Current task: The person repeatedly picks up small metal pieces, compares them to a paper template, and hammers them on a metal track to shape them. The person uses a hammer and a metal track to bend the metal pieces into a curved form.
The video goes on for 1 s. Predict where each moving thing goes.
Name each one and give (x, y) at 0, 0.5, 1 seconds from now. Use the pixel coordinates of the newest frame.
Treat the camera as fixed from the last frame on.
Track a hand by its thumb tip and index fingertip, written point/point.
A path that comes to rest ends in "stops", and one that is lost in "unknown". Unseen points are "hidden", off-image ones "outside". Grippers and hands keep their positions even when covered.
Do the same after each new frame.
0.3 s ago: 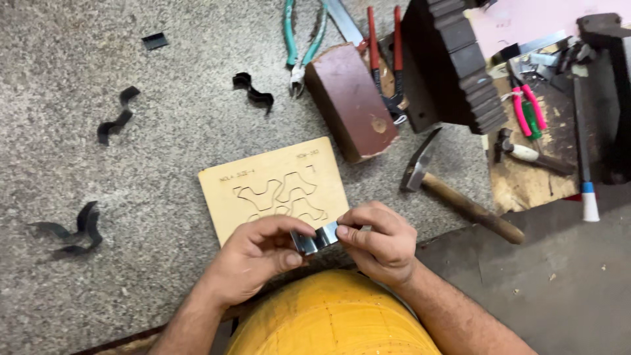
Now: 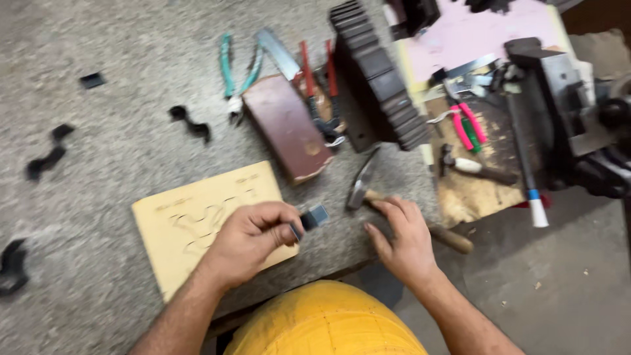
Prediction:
small bent metal strip: (310, 220) (369, 103) (364, 106)
wooden-handled cross-peen hammer: (396, 212) (402, 243) (438, 122)
left hand: (297, 233)/(299, 237) (356, 107)/(355, 115) (350, 113)/(353, 117)
right hand: (369, 228)/(377, 206) (427, 280)/(406, 255) (439, 160)/(443, 115)

